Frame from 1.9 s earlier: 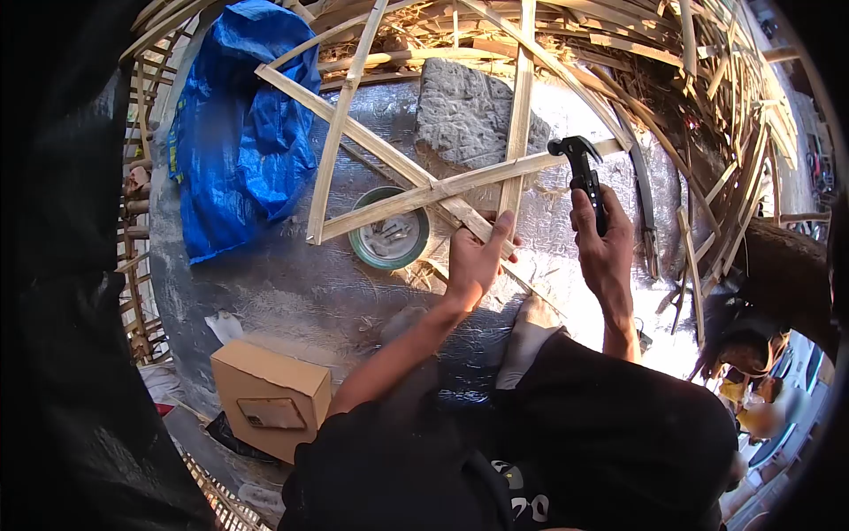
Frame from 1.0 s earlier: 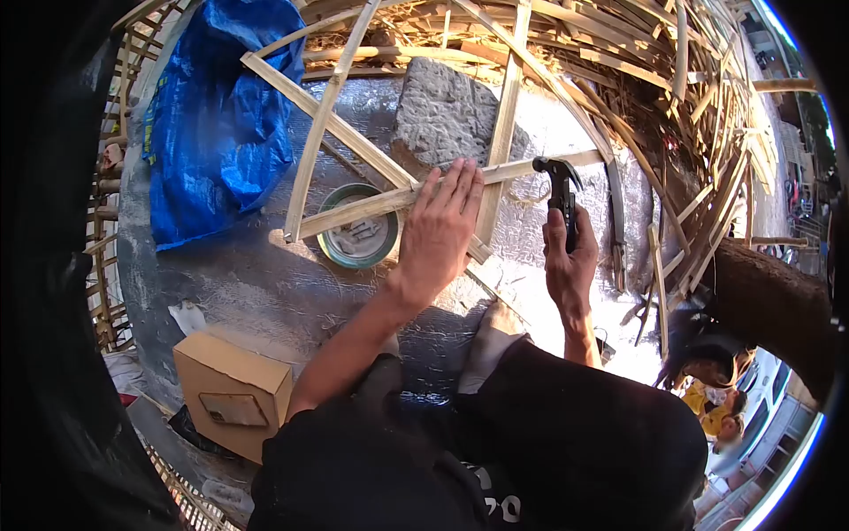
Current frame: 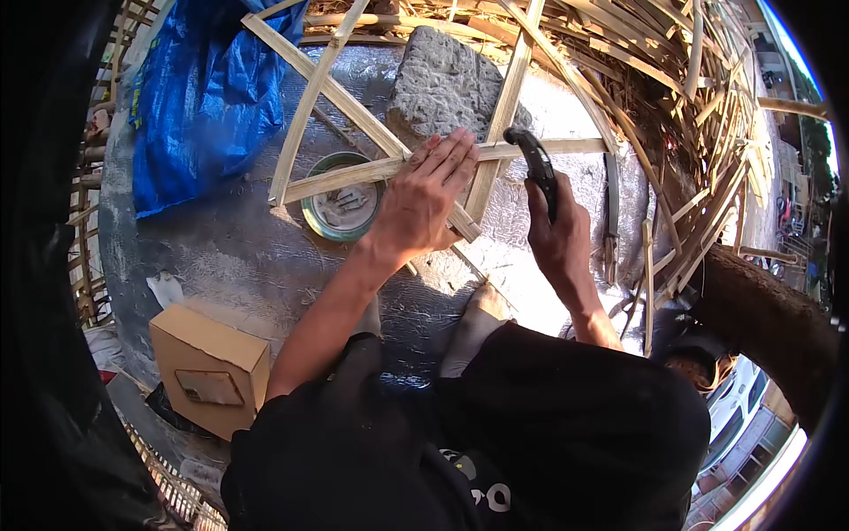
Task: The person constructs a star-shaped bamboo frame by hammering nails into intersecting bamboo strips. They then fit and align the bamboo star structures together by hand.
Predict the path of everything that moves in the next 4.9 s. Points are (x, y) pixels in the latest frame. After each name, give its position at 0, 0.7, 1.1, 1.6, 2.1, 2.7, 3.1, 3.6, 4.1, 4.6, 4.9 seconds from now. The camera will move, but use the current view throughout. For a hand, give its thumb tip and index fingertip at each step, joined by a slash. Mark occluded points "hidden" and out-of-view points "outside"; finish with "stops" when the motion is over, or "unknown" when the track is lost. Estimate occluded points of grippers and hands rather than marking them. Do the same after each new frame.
bamboo star frame: (418, 77) (419, 80) (419, 82) (420, 81) (419, 82) (490, 25) hidden outside outside hidden hidden
small black claw hammer: (539, 166) (526, 159) (539, 142) (533, 139) (524, 143) (562, 222) (539, 204) (521, 212) (511, 219) stops
right hand: (527, 190)/(539, 178) (524, 182)/(531, 181) (534, 161)/(544, 165) (531, 153)/(539, 167) (519, 158)/(538, 173) (559, 228)/(548, 237) (542, 210)/(539, 221) (532, 216)/(537, 219) (695, 140)/(704, 144) (647, 131)/(632, 144) (673, 93)/(649, 110)

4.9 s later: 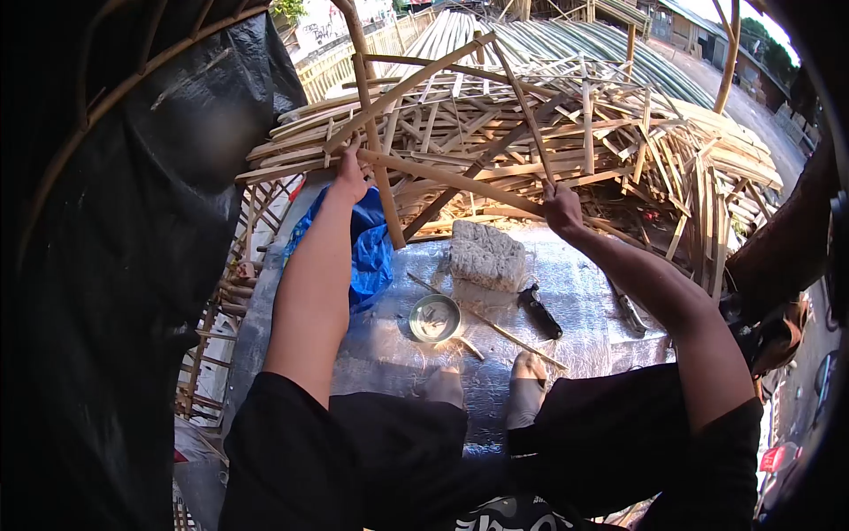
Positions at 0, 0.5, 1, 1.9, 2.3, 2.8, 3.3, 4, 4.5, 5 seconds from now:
bamboo star frame: (448, 133) (471, 160) (480, 123) (416, 85) (437, 90) (439, 120) (443, 144) (458, 191) (462, 211) (457, 188)
left hand: (351, 138)/(366, 151) (403, 251)/(366, 211) (447, 165)/(440, 195) (344, 129)/(357, 154) (357, 122)/(368, 148) (348, 136)/(350, 166) (354, 145)/(351, 176) (372, 166)/(345, 162) (377, 279)/(361, 231) (375, 243)/(359, 208)
right hand: (543, 182)/(549, 198) (563, 190)/(572, 201) (523, 176)/(513, 205) (488, 183)/(515, 176) (493, 194)/(513, 204) (527, 136)/(557, 115) (525, 146)/(535, 167) (534, 197)/(546, 228) (528, 209)/(540, 235) (514, 248)/(532, 193)

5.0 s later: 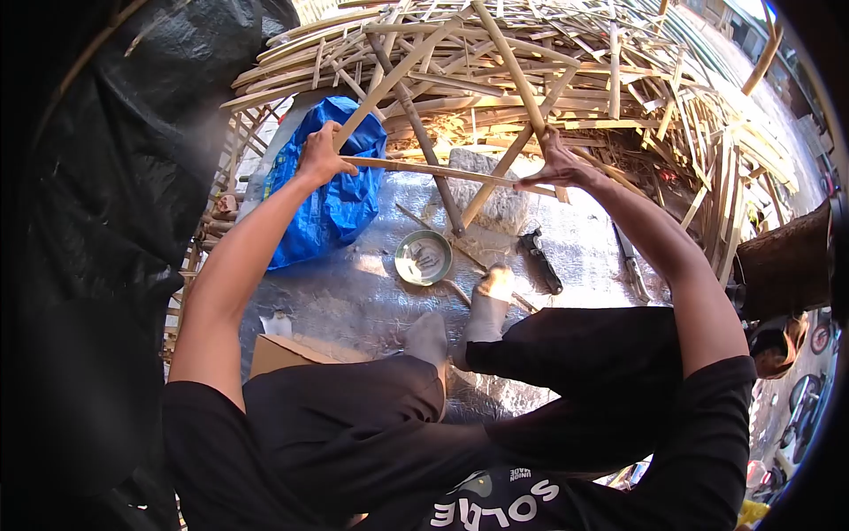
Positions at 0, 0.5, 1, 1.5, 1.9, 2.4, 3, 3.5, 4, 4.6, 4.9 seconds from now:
bamboo star frame: (458, 113) (458, 124) (452, 146) (452, 161) (457, 157) (468, 155) (462, 154) (458, 159) (462, 160) (455, 153) (435, 133)
left hand: (357, 172)/(341, 132) (364, 198)/(344, 156) (364, 211)/(347, 175) (352, 207)/(342, 164) (345, 237)/(347, 206) (356, 230)/(352, 214) (351, 233)/(347, 215) (352, 231)/(348, 214) (351, 229)/(347, 212) (448, 314)/(459, 308) (429, 285)/(440, 284)
right hand: (520, 189)/(546, 128) (526, 201)/(550, 130) (526, 219)/(535, 152) (516, 232)/(537, 158) (519, 232)/(533, 156) (499, 243)/(490, 203) (502, 236)/(492, 205) (504, 236)/(486, 202) (485, 317)/(469, 300) (518, 221)/(546, 194) (517, 212)/(549, 180)

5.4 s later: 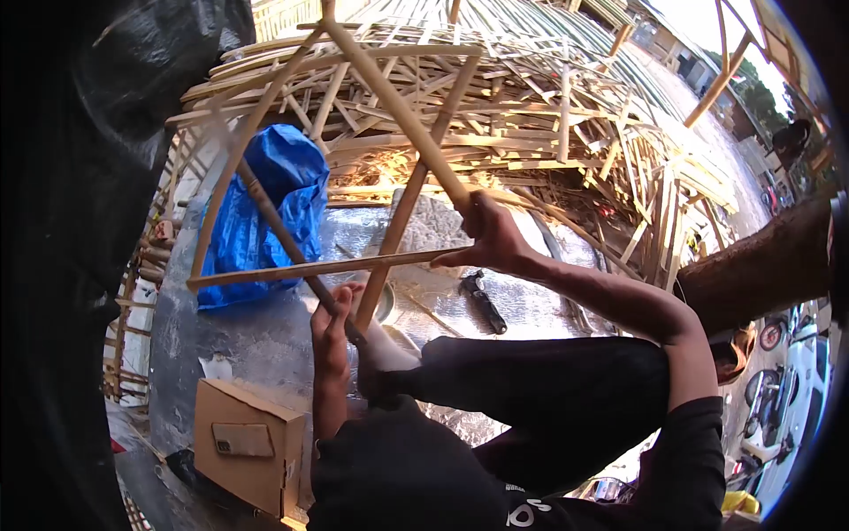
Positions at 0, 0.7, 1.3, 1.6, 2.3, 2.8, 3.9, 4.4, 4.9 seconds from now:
bamboo star frame: (348, 173) (320, 251) (314, 250) (314, 248) (314, 247) (315, 247) (313, 249) (319, 246) (319, 244)
bamboo star with long handle: (565, 86) (565, 86) (565, 86) (560, 80) (556, 82) (559, 77) (542, 54) (560, 70) (562, 61)
left hand: (336, 291)/(353, 288) (342, 312)/(348, 327) (333, 308)/(341, 322) (334, 306)/(345, 318) (338, 303)/(346, 315) (338, 305)/(343, 313) (337, 310)/(344, 319) stops
right hand: (439, 263)/(465, 216) (433, 273)/(438, 241) (589, 162)/(560, 167) (543, 140)/(541, 149) (523, 165)/(521, 175) (507, 172)/(509, 184) (515, 177)/(516, 186) (514, 176)/(513, 183) (523, 166)/(525, 169)

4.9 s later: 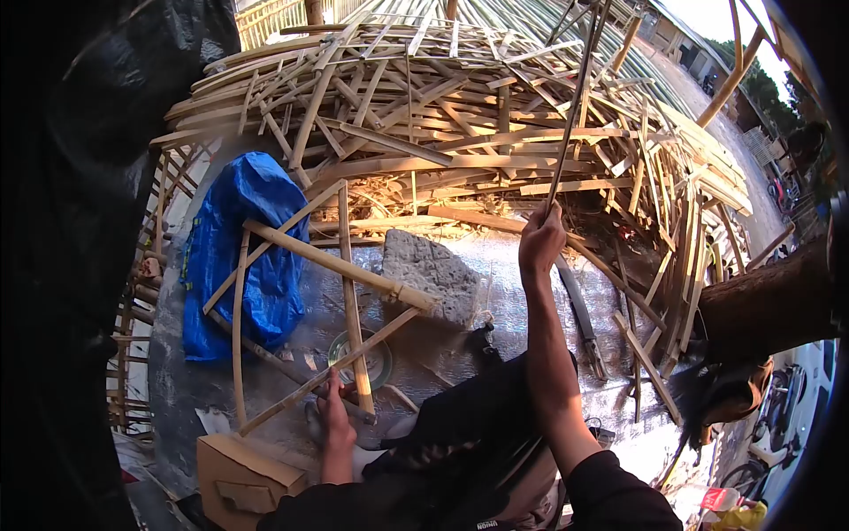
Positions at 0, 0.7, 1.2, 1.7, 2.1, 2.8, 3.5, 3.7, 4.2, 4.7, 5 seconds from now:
bamboo star frame: (302, 303) (300, 306) (298, 304) (299, 306) (302, 305) (286, 302) (283, 311) (292, 309) (293, 309) (280, 299) (296, 309)
bamboo star with long handle: (586, 66) (515, 87) (529, 62) (536, 36) (540, 98) stops
left hand: (330, 372)/(338, 386) (328, 371)/(337, 387) (331, 373)/(339, 388) (331, 372)/(339, 384) (343, 375)/(340, 375) (345, 384)/(328, 391) (332, 381)/(323, 390) (327, 380)/(321, 385) (329, 375)/(324, 384) (339, 375)/(330, 384) (341, 378)/(334, 384)
right hand: (541, 205)/(543, 208) (504, 217)/(503, 240) (512, 213)/(503, 245) (526, 200)/(511, 226) (543, 191)/(532, 200) (492, 230)/(493, 237) (471, 166)/(468, 153) (470, 169)/(471, 157) (469, 186)/(471, 166) (516, 240)/(522, 223) (519, 227)/(519, 221)

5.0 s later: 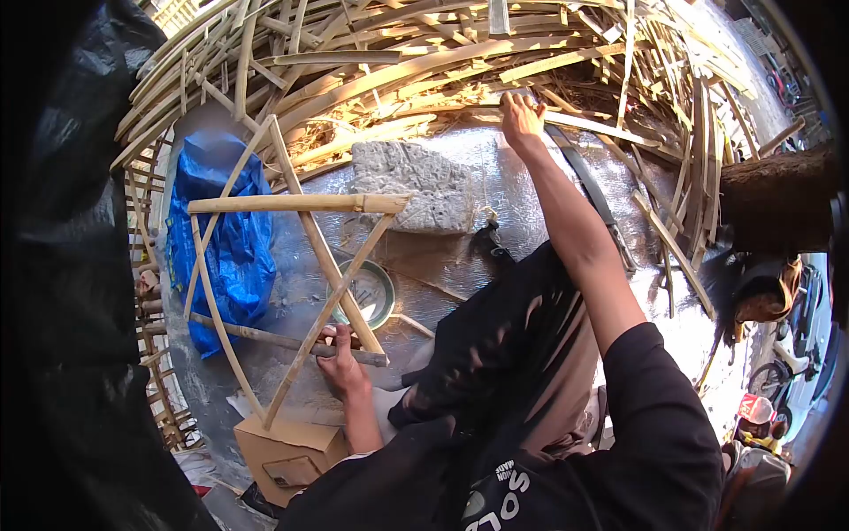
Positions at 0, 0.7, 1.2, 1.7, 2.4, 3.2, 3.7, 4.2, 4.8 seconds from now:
bamboo star frame: (275, 265) (277, 265) (294, 261) (291, 254) (283, 271) stops
wide flat bamboo strip: (475, 114) (359, 145) (387, 129) stops
long pale bamboo strip: (597, 127) (597, 127) (623, 141) (609, 136) (557, 124) (503, 93) (475, 243) (443, 285) (462, 174)
machete: (590, 189) (590, 189) (590, 189) (590, 189) (590, 189) (590, 189) (590, 189) (604, 185) (502, 167)
left hand: (337, 327)/(333, 334) (339, 324)/(334, 331) (335, 322)/(332, 325) (323, 322)/(332, 311) (321, 333)/(316, 335) (439, 262)/(432, 234) (392, 299)/(372, 266) (257, 215)/(238, 198) (265, 62)/(267, 26)
right hand: (504, 108)/(503, 101) (442, 123)/(456, 105) (558, 116)/(547, 133) (491, 122)/(486, 133) (403, 294)/(404, 274) (387, 324)/(406, 260) (596, 260)/(627, 254) (646, 235)/(629, 255) (583, 292)/(554, 328)

